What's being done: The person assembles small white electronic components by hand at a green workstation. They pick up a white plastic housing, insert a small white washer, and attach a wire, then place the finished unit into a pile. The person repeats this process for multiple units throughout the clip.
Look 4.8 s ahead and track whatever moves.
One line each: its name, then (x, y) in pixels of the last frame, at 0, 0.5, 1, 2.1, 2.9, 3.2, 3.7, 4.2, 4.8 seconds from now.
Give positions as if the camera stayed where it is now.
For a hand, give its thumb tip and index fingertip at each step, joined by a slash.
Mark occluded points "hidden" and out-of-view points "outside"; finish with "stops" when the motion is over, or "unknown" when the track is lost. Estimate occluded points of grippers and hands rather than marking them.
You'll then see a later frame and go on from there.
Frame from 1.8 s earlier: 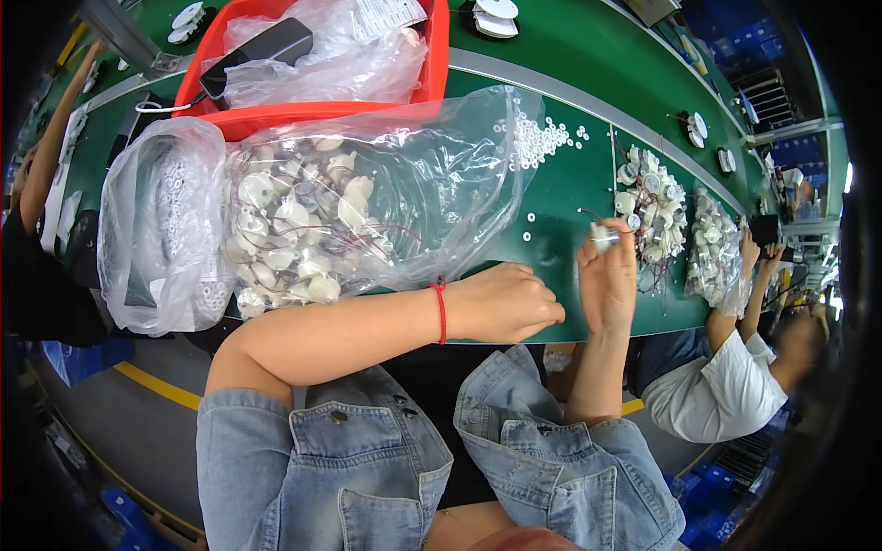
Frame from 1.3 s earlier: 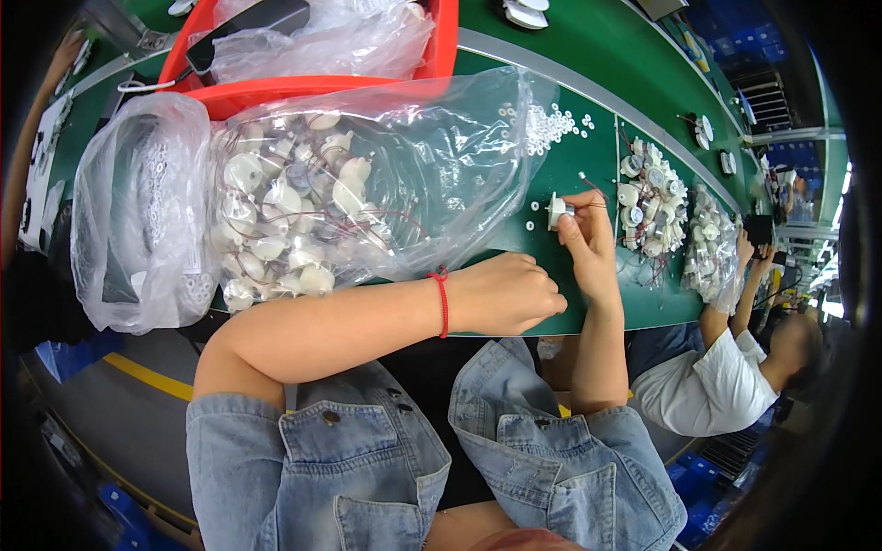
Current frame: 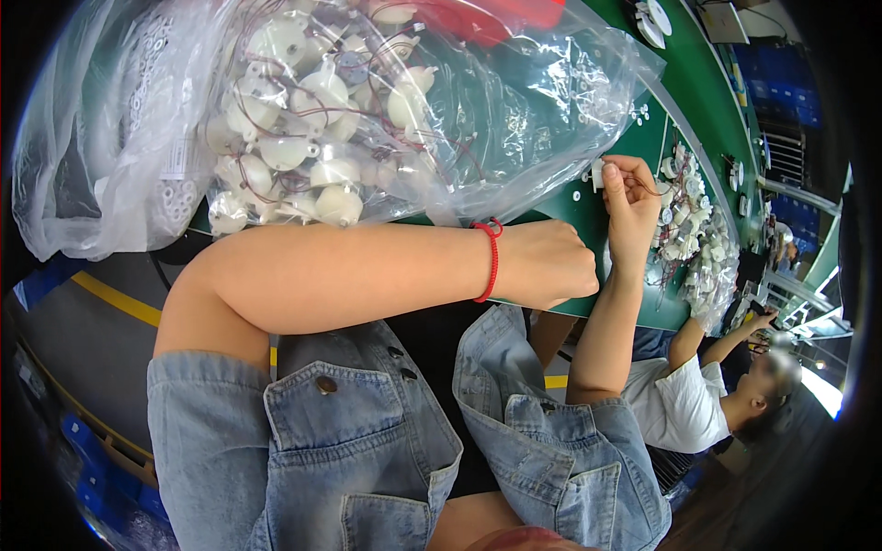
white round wired component: (598, 174) (597, 174) (598, 176) (591, 198) (590, 191) stops
right hand: (605, 164)/(603, 162) (601, 166)/(603, 161) (589, 179)/(604, 170) (601, 191)/(601, 190) (600, 172)/(604, 196) (605, 171)/(609, 198) (604, 167)/(608, 195) (599, 166)/(605, 190) (597, 166)/(605, 186)

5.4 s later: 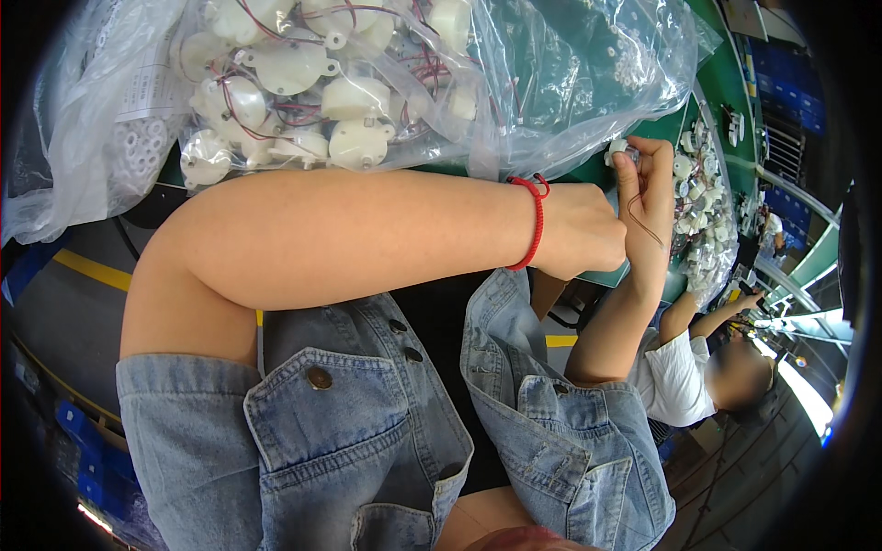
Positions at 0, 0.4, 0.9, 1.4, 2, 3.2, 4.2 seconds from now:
white round wired component: (620, 152) (621, 152) (633, 156) (725, 200) (703, 216) hidden hidden
right hand: (615, 149)/(631, 143) (608, 144)/(633, 145) (655, 152)/(640, 154) (740, 211)/(726, 203) (694, 211)/(708, 208) (485, 42)/outside (761, 317)/(744, 252)

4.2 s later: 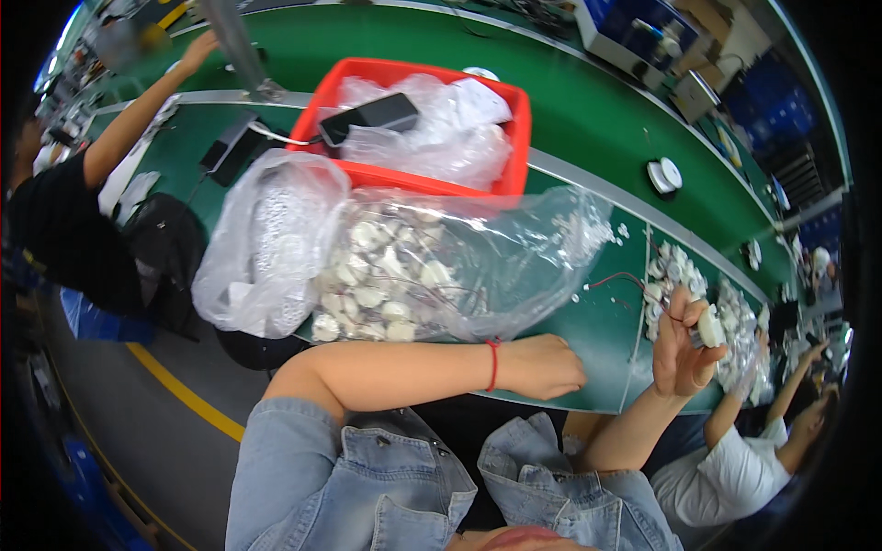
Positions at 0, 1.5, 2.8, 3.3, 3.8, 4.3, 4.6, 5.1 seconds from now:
white round wired component: (710, 328) (597, 295) (595, 300) (597, 300) (583, 297) (631, 297) (647, 305) (701, 308)
left hand: (572, 391)/(565, 385) (577, 379)/(567, 377) (574, 379)/(567, 379) (574, 380)/(569, 378) (570, 382)/(568, 380) (569, 381)/(572, 376) (566, 381)/(571, 376) (560, 377)/(570, 374)
right hand: (727, 356)/(685, 321) (604, 288)/(598, 285) (594, 297)/(597, 287) (588, 301)/(597, 291) (574, 304)/(585, 291) (649, 285)/(626, 293) (670, 295)/(651, 301) (701, 296)/(711, 297)

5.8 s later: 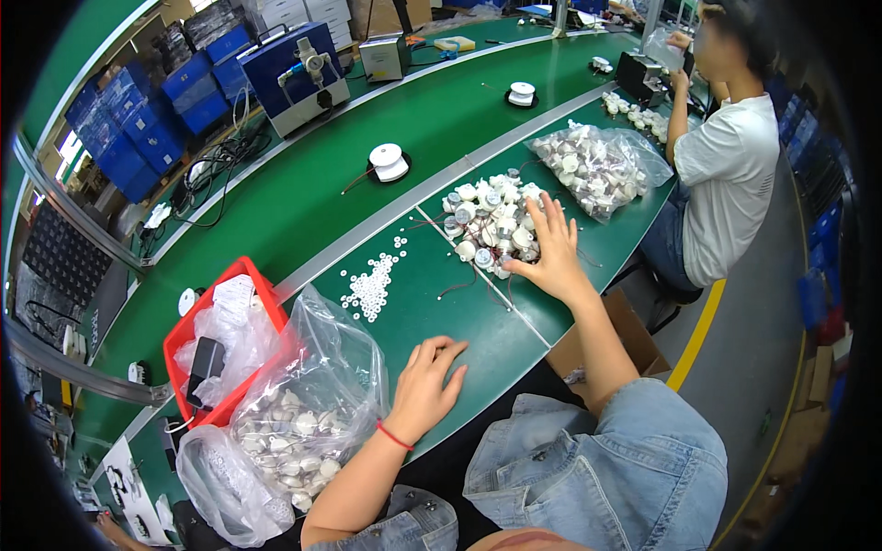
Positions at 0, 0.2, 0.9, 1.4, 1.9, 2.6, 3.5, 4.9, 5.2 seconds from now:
pile of white wired components: (493, 223) (497, 223) (495, 196) (488, 187) (477, 177) (480, 173) (449, 139) (473, 94) (457, 111)
left hand: (466, 372)/(464, 345) (490, 345)/(464, 297) (507, 242)/(468, 199) (506, 231)/(459, 191) (500, 228)/(452, 190) (506, 231)/(453, 189) (459, 187)/(407, 157) (440, 163)/(417, 141) (457, 195)/(445, 181)
right hand: (504, 267)/(530, 200) (504, 284)/(533, 199) (503, 245)/(520, 179) (506, 184)/(516, 157) (486, 176)/(489, 158) (485, 145)/(478, 152) (471, 123)/(455, 132) (448, 134)/(476, 120) (459, 120)/(484, 115)

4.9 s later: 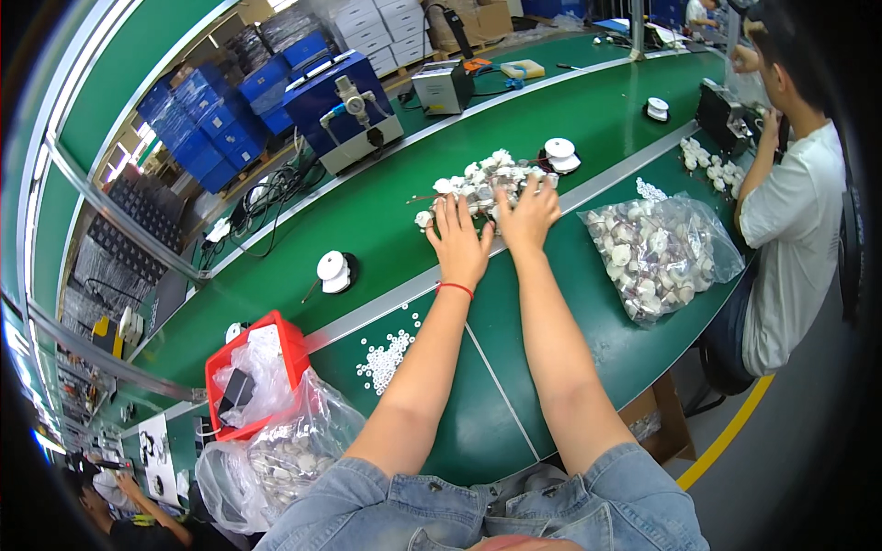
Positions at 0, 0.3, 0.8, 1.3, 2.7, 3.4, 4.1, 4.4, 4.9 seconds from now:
pile of white wired components: (491, 186) (479, 197) (476, 224) stops
left hand: (486, 225)/(461, 200) (499, 265)/(488, 248) (490, 236)/(488, 222) (506, 318)/(516, 306) (512, 415)/(522, 398) (260, 460)/(243, 449) (272, 476)/(269, 465) (403, 370)/(378, 344) (399, 351)/(388, 327)
right hand: (499, 191)/(533, 174) (514, 173)/(546, 165) (504, 229)/(515, 211) (481, 217)/(482, 213) (504, 225)/(503, 224) (492, 274)/(493, 271) (411, 361)/(399, 330) (395, 318)/(405, 280) (399, 360)/(397, 323)

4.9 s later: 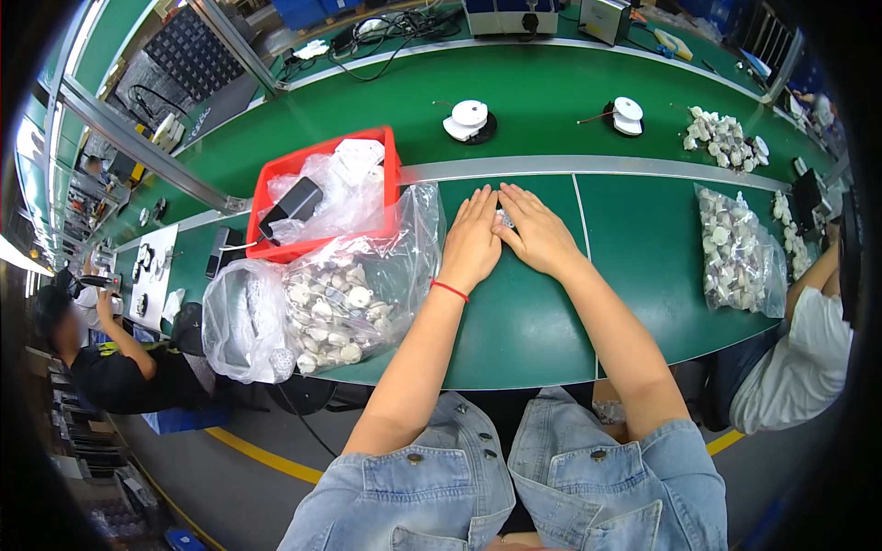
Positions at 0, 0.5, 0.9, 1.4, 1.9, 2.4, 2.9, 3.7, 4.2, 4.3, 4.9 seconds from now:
pile of small white washers: (502, 220) (515, 252) (509, 256) (518, 259) (520, 261) (517, 261) stops
left hand: (496, 219)/(492, 192) (508, 271)/(507, 232) (522, 308)/(518, 263) (523, 291)/(515, 244) (516, 287)/(500, 241) (518, 287)/(503, 242) (516, 286)/(509, 245) (519, 315)/(515, 270) (519, 315)/(524, 274) (518, 317)/(523, 276) (513, 318)/(516, 283)
right hand: (495, 228)/(503, 192) (525, 276)/(529, 236) (527, 316)/(535, 262) (517, 301)/(528, 244) (523, 294)/(543, 236) (523, 282)/(533, 234) (524, 280)/(523, 243) (556, 285)/(547, 261) (565, 299)/(551, 279) (564, 300)/(550, 281) (537, 306)/(526, 284)

